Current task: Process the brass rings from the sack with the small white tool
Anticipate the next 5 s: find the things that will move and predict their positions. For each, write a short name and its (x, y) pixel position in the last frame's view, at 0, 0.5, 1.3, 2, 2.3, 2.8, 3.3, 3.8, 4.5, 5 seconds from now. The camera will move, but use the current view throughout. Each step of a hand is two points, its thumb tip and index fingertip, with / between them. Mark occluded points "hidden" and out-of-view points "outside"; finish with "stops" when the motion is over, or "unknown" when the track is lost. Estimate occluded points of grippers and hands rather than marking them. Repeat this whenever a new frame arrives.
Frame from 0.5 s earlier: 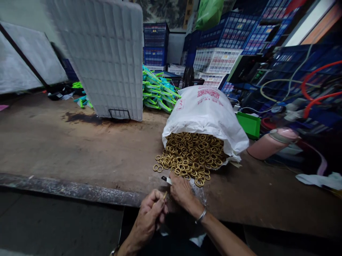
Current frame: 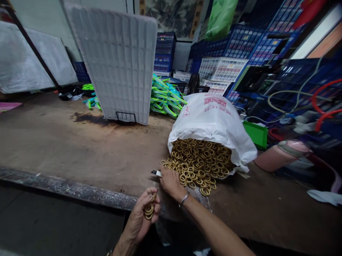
small white tool with dark blade: (158, 173) (177, 187) (192, 204) (184, 212) (181, 209) (165, 179) (163, 181) (185, 204) (190, 202) (183, 205)
bunch of brass rings: (149, 209) (159, 207) hidden hidden hidden (161, 225) (152, 218) (160, 215) (171, 210) (170, 208)
brass ring: (167, 180) (169, 186) (182, 206) (182, 206) (179, 205) hidden hidden hidden hidden hidden
brass ring: (163, 173) (163, 173) (163, 173) (163, 173) (163, 173) (166, 182) (170, 191) (174, 203) (178, 202) (177, 199)
left hand: (153, 194)/(155, 191) (162, 190)/(162, 191) (184, 205)/(181, 215) (186, 210)/(182, 216) (185, 214)/(181, 223) (164, 206)/(166, 212) (156, 200)/(156, 205) (176, 202)/(175, 208) (182, 203)/(178, 210) (181, 201)/(177, 207)
right hand: (162, 177)/(161, 169) (169, 183)/(168, 190) (184, 199)/(185, 213) (188, 217)/(181, 215) (189, 212)/(182, 207) (172, 185)/(167, 177) (169, 184)/(168, 177) (178, 201)/(179, 205) (182, 198)/(183, 206) (186, 210)/(179, 207)

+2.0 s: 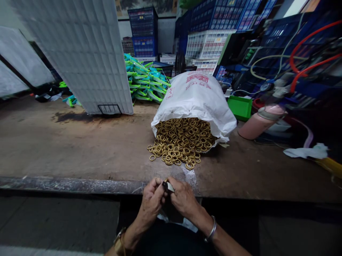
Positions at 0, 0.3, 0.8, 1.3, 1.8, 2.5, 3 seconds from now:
small white tool with dark blade: (169, 186) (167, 185) (152, 162) (150, 164) (167, 179) (172, 177) (168, 181)
bunch of brass rings: hidden hidden (143, 200) (136, 196) (144, 192) (154, 186) (153, 184)
brass ring: (152, 158) (152, 158) (154, 164) (157, 172) (160, 180) (163, 179) (163, 177)
left hand: (166, 183)/(164, 190) (165, 187)/(163, 195) (145, 183)/(148, 189) (139, 180)/(140, 185) (158, 178)/(159, 184) (163, 178)/(161, 185) (161, 176)/(160, 183)
right hand: (173, 190)/(166, 189) (174, 186)/(168, 183) (159, 166)/(154, 160) (156, 165)/(155, 160) (160, 178)/(162, 181) (164, 174)/(167, 181) (170, 184)/(164, 183)

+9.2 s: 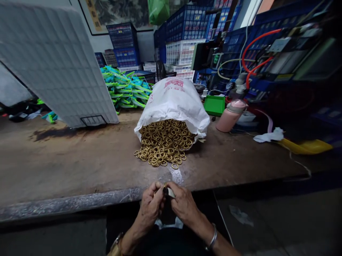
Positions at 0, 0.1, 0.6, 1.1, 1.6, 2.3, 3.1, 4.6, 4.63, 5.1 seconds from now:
small white tool with dark blade: (170, 192) (169, 192) (167, 191) (167, 190) (168, 187) (175, 166) (171, 173) (168, 175) (169, 174) (164, 163)
bunch of brass rings: hidden hidden hidden hidden (166, 198) (150, 202) (151, 188) (154, 203) (157, 206) hidden
left hand: (165, 187)/(163, 193) (164, 187)/(162, 194) (163, 186)/(161, 193) (162, 187)/(160, 194) (166, 196)/(165, 205) (156, 186)/(157, 188) (160, 184)/(163, 186) (163, 197)/(163, 203) (165, 201)/(165, 207) (168, 203)/(169, 206)
right hand: (173, 196)/(165, 194) (174, 196)/(165, 193) (171, 193)/(165, 192) (171, 195)/(164, 193) (173, 191)/(170, 189) (177, 167)/(176, 165) (162, 177)/(162, 181) (174, 181)/(170, 178) (175, 179)/(170, 176) (168, 165)/(168, 163)

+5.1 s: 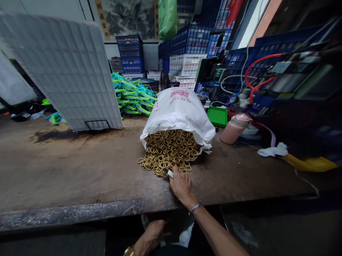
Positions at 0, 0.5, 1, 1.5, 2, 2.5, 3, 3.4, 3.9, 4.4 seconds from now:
small white tool with dark blade: (169, 173) (175, 179) (178, 187) (177, 194) (176, 191) (169, 198) (171, 181) (164, 174) (178, 178) (170, 183)
brass ring: hidden (171, 183) (171, 188) (166, 196) (167, 198) (164, 195) (165, 200) (155, 199) hidden hidden
right hand: (173, 176)/(173, 173) (177, 180)/(174, 179) (175, 187)/(173, 186) (170, 192)/(170, 195) (170, 189)/(171, 196) (172, 202)/(165, 200) (177, 187)/(171, 181) (171, 177)/(166, 174) (168, 179)/(169, 183) (164, 181)/(163, 183)

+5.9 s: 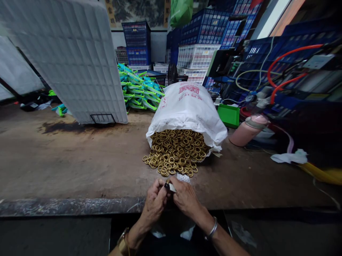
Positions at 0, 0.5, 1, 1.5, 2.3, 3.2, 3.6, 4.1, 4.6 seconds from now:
small white tool with dark blade: (171, 187) (169, 175) (166, 172) (179, 174) (173, 182) (170, 189) (175, 175) (174, 172) (178, 179)
brass ring: (167, 183) (162, 189) (154, 196) hidden hidden hidden hidden (154, 200) hidden
brass ring: hidden hidden hidden (171, 175) (165, 183) (166, 186) (165, 190) (155, 198) hidden
left hand: (167, 184)/(165, 190) (160, 187)/(161, 193) (155, 186)/(156, 188) (160, 181)/(159, 183) (166, 187)/(167, 191) (167, 187)/(165, 194) (164, 189)/(166, 196) (158, 184)/(158, 191) (166, 186)/(169, 182)
right hand: (176, 191)/(168, 187) (173, 177)/(168, 173) (167, 174)/(167, 171) (171, 173)/(171, 177) (165, 180)/(168, 188) (176, 193)/(168, 188) (179, 179)/(174, 175) (177, 174)/(173, 174) (170, 184)/(171, 188)

